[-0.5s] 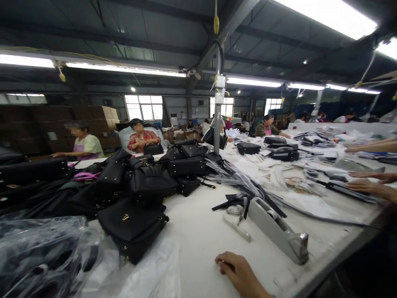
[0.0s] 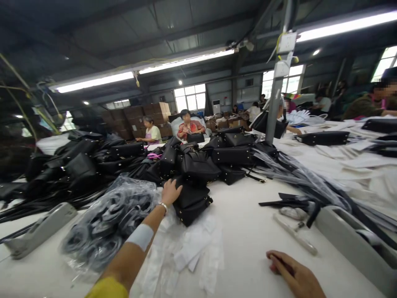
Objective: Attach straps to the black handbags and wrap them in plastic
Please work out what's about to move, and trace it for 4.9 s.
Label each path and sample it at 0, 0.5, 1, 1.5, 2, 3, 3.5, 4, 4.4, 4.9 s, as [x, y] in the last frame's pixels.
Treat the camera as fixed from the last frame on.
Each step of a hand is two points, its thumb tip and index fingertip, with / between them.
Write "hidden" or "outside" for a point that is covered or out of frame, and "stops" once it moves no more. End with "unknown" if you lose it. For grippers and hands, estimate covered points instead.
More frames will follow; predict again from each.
black handbag with open flap: [190, 202] [192, 200] [194, 185] [213, 149] [274, 229] hidden hidden [295, 239] [295, 239] [263, 268]
black strap in plastic sleeve: hidden hidden hidden hidden hidden hidden [319, 181] [321, 170] [281, 230] [338, 290]
left hand: [180, 186]/[178, 181] [196, 189]/[195, 186] [195, 164]/[192, 169] [179, 112]/[189, 124] [303, 246]/[293, 242] unknown

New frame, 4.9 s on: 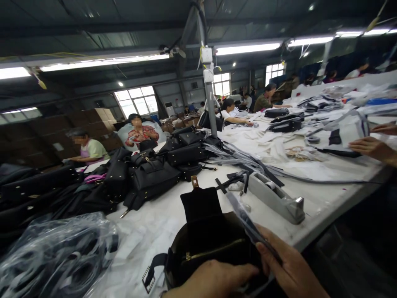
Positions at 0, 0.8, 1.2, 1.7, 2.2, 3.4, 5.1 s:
black handbag with open flap: [208, 247] [218, 272] [214, 269] [223, 279] [232, 279] [220, 271] [217, 230]
black strap in plastic sleeve: [254, 232] [260, 234] [258, 232] [257, 232] [260, 233] [260, 232] [266, 231]
left hand: outside/[264, 279] [221, 270]/[223, 234] [216, 263]/[218, 217] [224, 286]/[242, 261] [219, 275]/[247, 279] [223, 271]/[229, 233] [249, 191]/[260, 195]
right hand: [262, 242]/[251, 226] [260, 244]/[253, 233] [261, 245]/[254, 236] [259, 243]/[253, 233] [261, 242]/[253, 233] [261, 246]/[255, 237] [277, 263]/[263, 268]

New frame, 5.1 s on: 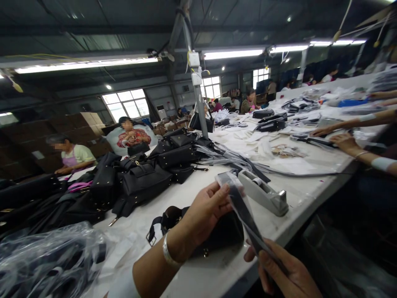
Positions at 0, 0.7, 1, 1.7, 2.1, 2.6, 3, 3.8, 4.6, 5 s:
black strap in plastic sleeve: [248, 222] [126, 296] outside outside outside outside outside outside [226, 281] [206, 266]
left hand: [230, 185]/[241, 188] outside/[27, 296] outside outside outside outside outside outside [224, 296]/outside [232, 221]/[226, 236]
right hand: [259, 250]/[247, 257] [195, 283]/[180, 280] outside outside [231, 287]/outside outside outside outside [234, 250]/[232, 250] [238, 222]/[232, 219]

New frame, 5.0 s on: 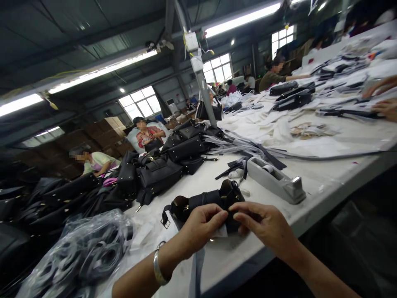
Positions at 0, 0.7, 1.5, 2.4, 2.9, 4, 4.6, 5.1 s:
black handbag with open flap: [206, 209] [215, 217] [215, 220] [217, 222] [215, 224] [217, 226] [220, 226] [220, 229]
black strap in plastic sleeve: [202, 248] [196, 217] [195, 226] [192, 235] [189, 242] [191, 245] [195, 248] [198, 248]
left hand: [227, 210]/[223, 223] [230, 184]/[221, 189] [233, 191]/[226, 192] [226, 193]/[233, 186] [234, 211]/[231, 200] [229, 212]/[228, 202] [234, 210]/[232, 204] [235, 211]/[229, 209]
right hand: [234, 210]/[231, 208] [233, 191]/[229, 184] [230, 197]/[227, 192] [233, 203]/[230, 196] [230, 200]/[229, 202] [271, 219]/[271, 223] [239, 206]/[237, 210] [239, 212]/[237, 214]

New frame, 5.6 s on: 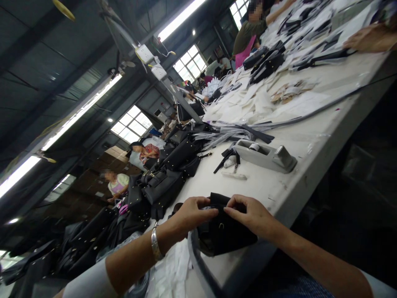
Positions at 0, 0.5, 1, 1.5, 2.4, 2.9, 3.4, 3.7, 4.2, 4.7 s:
black handbag with open flap: [220, 228] [218, 235] [216, 237] [215, 238] [215, 239] [216, 239] [214, 238] [213, 238] [209, 237] [206, 237]
black strap in plastic sleeve: [195, 255] [190, 264] [193, 266] [193, 271] [194, 273] [192, 275] [192, 274] [191, 276] [192, 281] [194, 284]
white T-handled tool: [235, 175] [235, 175] [235, 175] [235, 175] [235, 175] [235, 175] [228, 174] [246, 167] [254, 231] [246, 230]
left hand: [222, 212]/[221, 208] [217, 221]/[219, 213] [215, 226]/[216, 218] [218, 223]/[216, 217] [217, 226]/[216, 217] [216, 227]/[216, 217] [216, 227]/[216, 216] stops
right hand: [225, 208]/[228, 212] [222, 216]/[225, 222] [220, 220]/[223, 226] [223, 219]/[227, 222] [223, 222]/[223, 221] [223, 214]/[225, 216] [222, 175]/[224, 170] [238, 166]/[237, 168] [233, 240]/[239, 255] [223, 237]/[230, 249]

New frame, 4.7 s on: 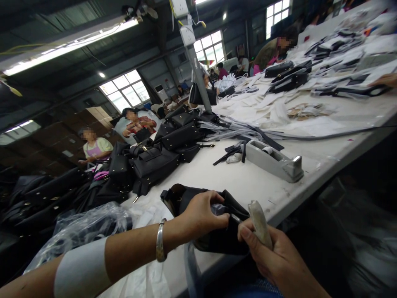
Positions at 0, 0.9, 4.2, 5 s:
black handbag with open flap: [211, 223] [208, 219] [209, 209] [176, 223]
black strap in plastic sleeve: [192, 267] [196, 273] hidden [176, 182]
white T-handled tool: [257, 225] [253, 232] [215, 185] hidden
left hand: [228, 217]/[225, 204] [229, 219]/[229, 209] [155, 188]/[165, 192] [152, 186]/[148, 181]

